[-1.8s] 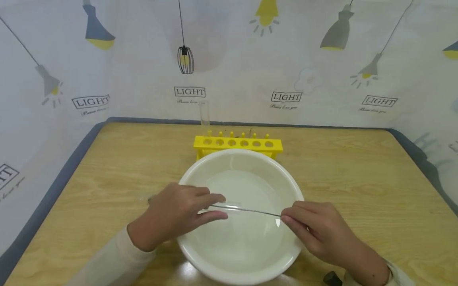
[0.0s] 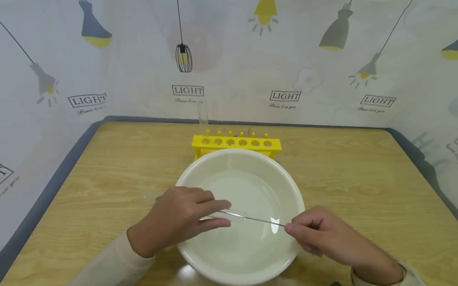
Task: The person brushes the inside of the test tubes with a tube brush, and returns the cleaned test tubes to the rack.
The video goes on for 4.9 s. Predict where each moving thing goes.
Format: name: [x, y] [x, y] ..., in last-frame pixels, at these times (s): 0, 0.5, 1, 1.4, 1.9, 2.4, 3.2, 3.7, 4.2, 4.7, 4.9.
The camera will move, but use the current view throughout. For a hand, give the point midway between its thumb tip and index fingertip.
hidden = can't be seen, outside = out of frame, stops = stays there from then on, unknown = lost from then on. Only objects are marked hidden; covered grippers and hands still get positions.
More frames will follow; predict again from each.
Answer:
clear glass test tube: [195, 207] [196, 209] [192, 206] [188, 205] [183, 207] [184, 202] [185, 202] [184, 198] [183, 193] [181, 187] [178, 188]
wire-handled tube brush: [226, 212] [229, 214] [228, 213] [228, 213] [228, 215] [227, 206] [231, 204] [234, 201] [238, 196] stops
left hand: [229, 213] [231, 215] [227, 212] [222, 210] [218, 212] [217, 204] [219, 205] [219, 201] [219, 192] [216, 185] [214, 186]
right hand: [297, 233] [298, 236] [296, 235] [292, 238] [290, 237] [282, 219] [292, 214] [298, 209] [302, 206] stops

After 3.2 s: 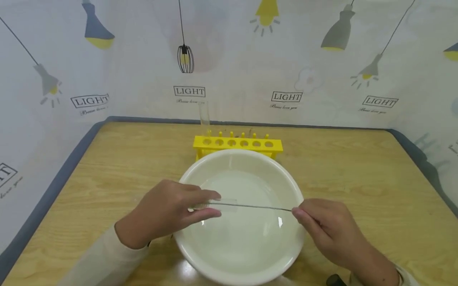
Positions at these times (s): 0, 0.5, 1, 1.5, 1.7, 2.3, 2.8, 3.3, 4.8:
clear glass test tube: [186, 202] [185, 199] [184, 193] [182, 188] [180, 188] [180, 190] [179, 188] [181, 189] [171, 191]
wire-handled tube brush: [232, 204] [235, 201] [239, 197] [238, 193] [238, 194] [237, 198] [240, 194] [240, 202] [240, 195]
left hand: [220, 205] [220, 202] [220, 192] [218, 186] [215, 186] [216, 189] [215, 186] [216, 189] [202, 191]
right hand: [293, 214] [299, 210] [304, 207] [303, 207] [305, 210] [310, 215] [315, 207] [309, 236] [295, 207]

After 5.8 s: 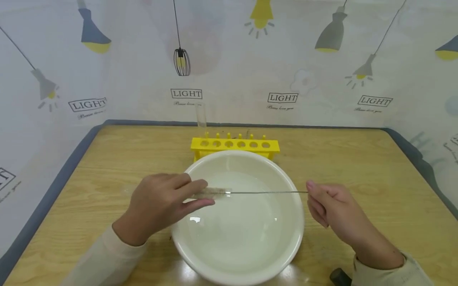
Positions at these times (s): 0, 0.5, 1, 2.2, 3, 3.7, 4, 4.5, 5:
clear glass test tube: [177, 192] [175, 190] [173, 190] [169, 193] [168, 194] [167, 192] stops
left hand: [210, 192] [207, 191] [203, 190] [199, 193] [201, 195] [202, 192] [203, 193] [202, 191] [199, 192]
right hand: [314, 195] [312, 199] [305, 202] [296, 194] [293, 205] [294, 192] [297, 194] [297, 194] [303, 202]

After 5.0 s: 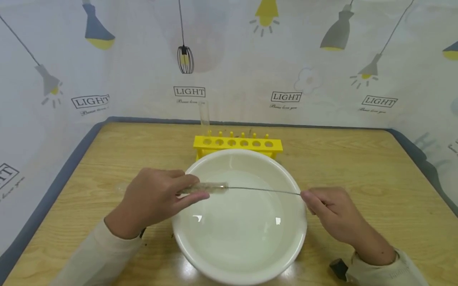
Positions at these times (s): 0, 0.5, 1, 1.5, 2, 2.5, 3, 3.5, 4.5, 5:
clear glass test tube: [171, 188] [172, 188] [170, 186] [171, 182] [169, 186] [168, 192] [167, 200] [172, 204] [181, 214] [187, 218]
wire-handled tube brush: [248, 188] [249, 189] [251, 188] [254, 186] [256, 188] [258, 190] [252, 196] [246, 199] [233, 211] [229, 216]
left hand: [203, 190] [204, 190] [204, 187] [203, 182] [199, 186] [197, 195] [196, 203] [199, 206] [207, 215] [212, 219]
right hand: [306, 202] [309, 199] [312, 197] [315, 195] [320, 195] [323, 195] [317, 205] [310, 206] [301, 215] [296, 218]

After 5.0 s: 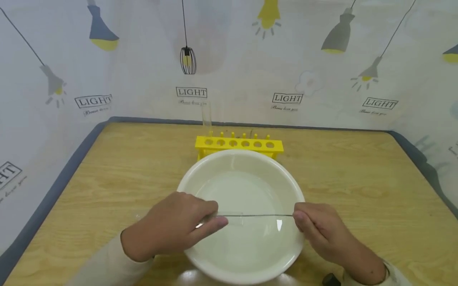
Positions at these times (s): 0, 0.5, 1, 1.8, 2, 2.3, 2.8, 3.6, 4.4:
clear glass test tube: [189, 217] [188, 210] [190, 206] [191, 203] [191, 202] [187, 205] [187, 205] [191, 202] [193, 201]
wire-handled tube brush: [230, 215] [231, 208] [231, 206] [234, 202] [232, 202] [232, 206] [234, 206] [241, 203] [242, 203]
left hand: [214, 219] [209, 210] [218, 210] [218, 204] [219, 203] [210, 208] [216, 205] [218, 199] [217, 200]
right hand: [297, 218] [295, 214] [299, 211] [300, 204] [298, 205] [292, 211] [293, 209] [305, 205] [305, 210]

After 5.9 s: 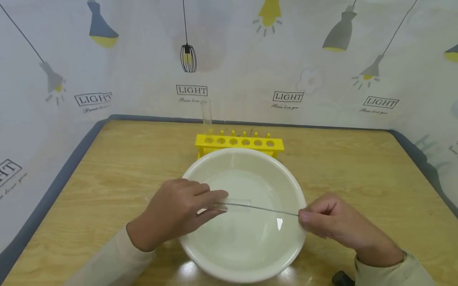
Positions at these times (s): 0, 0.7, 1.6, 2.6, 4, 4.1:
clear glass test tube: [198, 202] [196, 206] [195, 202] [194, 202] [190, 198] [189, 196]
left hand: [227, 202] [222, 209] [221, 206] [220, 207] [217, 200] [215, 198]
right hand: [305, 222] [311, 221] [306, 209] [296, 210] [293, 197] [294, 197]

